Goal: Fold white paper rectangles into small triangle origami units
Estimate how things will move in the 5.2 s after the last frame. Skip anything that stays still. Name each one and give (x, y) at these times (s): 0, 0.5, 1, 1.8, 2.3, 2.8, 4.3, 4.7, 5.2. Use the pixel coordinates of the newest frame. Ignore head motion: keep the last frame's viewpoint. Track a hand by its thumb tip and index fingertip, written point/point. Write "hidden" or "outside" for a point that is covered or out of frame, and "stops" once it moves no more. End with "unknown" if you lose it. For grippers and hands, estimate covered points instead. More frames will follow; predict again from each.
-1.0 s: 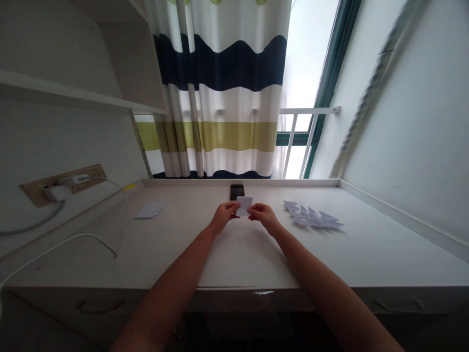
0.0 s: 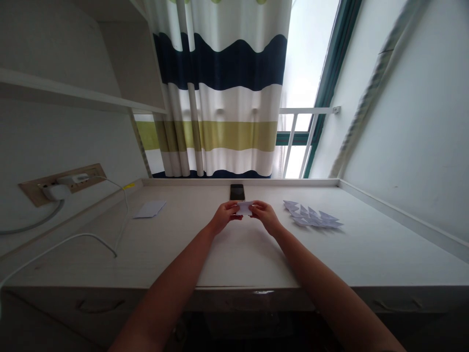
small white origami paper: (245, 208) (245, 210) (243, 210) (243, 211) (242, 211) (243, 211) (244, 214) (245, 218) (249, 216)
left hand: (242, 206)/(244, 204) (238, 204)/(245, 206) (246, 212)/(244, 206) (247, 214)/(245, 212) (246, 212)/(246, 212) (247, 211)/(246, 212) (245, 206)/(246, 214) (247, 212)/(246, 219) (250, 220)/(247, 226)
right hand: (249, 207)/(249, 205) (249, 208)/(246, 206) (245, 211)/(246, 208) (245, 209)/(248, 211) (246, 208)/(247, 212) (246, 208)/(249, 212) (246, 208)/(247, 211) (244, 211)/(246, 214) (244, 212)/(245, 214)

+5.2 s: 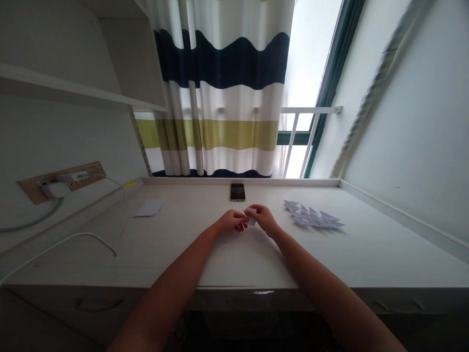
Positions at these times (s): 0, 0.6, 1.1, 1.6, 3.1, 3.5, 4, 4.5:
small white origami paper: (250, 216) (250, 214) (247, 207) (246, 208) (244, 214) (243, 215) (241, 216) (238, 215)
left hand: (251, 220)/(247, 226) (251, 220)/(248, 225) (248, 213)/(246, 216) (249, 211)/(247, 212) (246, 211)/(245, 210) (244, 209)/(242, 212) (239, 205)/(240, 212) (240, 204)/(239, 211)
right hand: (245, 211)/(246, 214) (247, 207)/(247, 211) (250, 205)/(249, 208) (247, 208)/(246, 202) (249, 208)/(247, 208) (247, 209)/(248, 208) (246, 211)/(243, 211) (243, 214)/(239, 214)

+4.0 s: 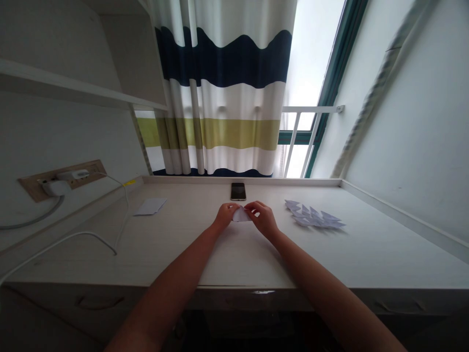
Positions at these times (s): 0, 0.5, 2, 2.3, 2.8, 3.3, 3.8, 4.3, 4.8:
left hand: (240, 204)/(240, 211) (241, 203)/(240, 210) (249, 216)/(248, 214) (249, 217)/(248, 215) (249, 213)/(247, 211) (250, 214)/(246, 211) (246, 210)/(245, 209) (248, 212)/(246, 211) (252, 217)/(250, 216)

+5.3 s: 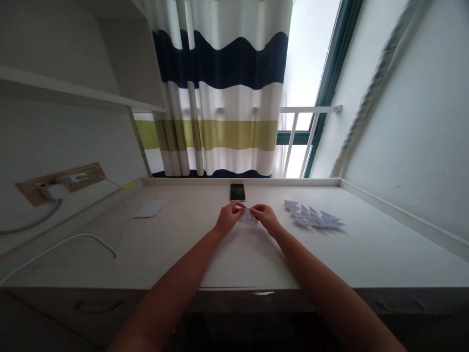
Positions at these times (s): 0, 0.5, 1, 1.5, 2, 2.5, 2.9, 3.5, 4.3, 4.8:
left hand: (246, 211)/(245, 210) (248, 211)/(246, 213) (249, 215)/(249, 217) (249, 218)/(248, 219) (249, 217)/(248, 219) (250, 217)/(248, 218) (250, 218)/(249, 219) (248, 213)/(249, 218) (242, 210)/(241, 213) (242, 210)/(241, 213)
right hand: (250, 210)/(249, 212) (249, 210)/(250, 212) (247, 210)/(247, 212) (246, 212)/(247, 213) (245, 212)/(245, 216) (247, 208)/(246, 217) (246, 212)/(246, 216) (248, 208)/(248, 212) (243, 219)/(243, 210) (242, 218)/(242, 210)

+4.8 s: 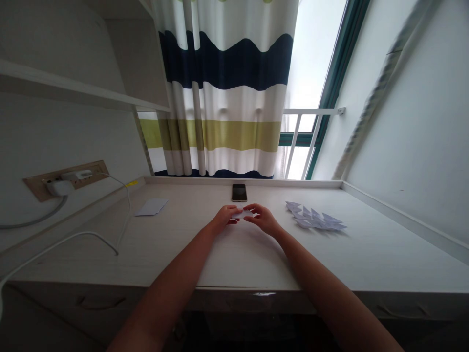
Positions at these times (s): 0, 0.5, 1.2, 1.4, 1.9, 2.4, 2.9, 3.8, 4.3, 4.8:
left hand: (244, 210)/(242, 213) (245, 207)/(245, 213) (249, 211)/(247, 215) (247, 209)/(245, 213) (246, 208)/(245, 211) (242, 204)/(243, 205) (244, 209)/(245, 205) stops
right hand: (244, 218)/(244, 210) (248, 211)/(249, 212) (249, 208)/(252, 208) (247, 211)/(251, 208) (251, 209)/(252, 206) stops

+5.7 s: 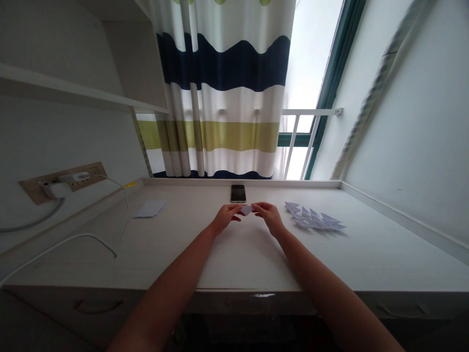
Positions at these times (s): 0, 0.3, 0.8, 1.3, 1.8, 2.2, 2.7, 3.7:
left hand: (243, 207)/(247, 206) (245, 209)/(246, 210) (246, 212)/(245, 212) (250, 214)/(250, 210) (250, 216)/(247, 209) (249, 215)/(246, 209) (246, 214)/(246, 207) (244, 207)/(240, 205)
right hand: (252, 206)/(251, 206) (252, 205)/(251, 208) (249, 209)/(256, 210) (248, 210)/(250, 209) (246, 212)/(249, 209) (246, 211)/(248, 209) (247, 213)/(247, 209) (248, 213)/(244, 213)

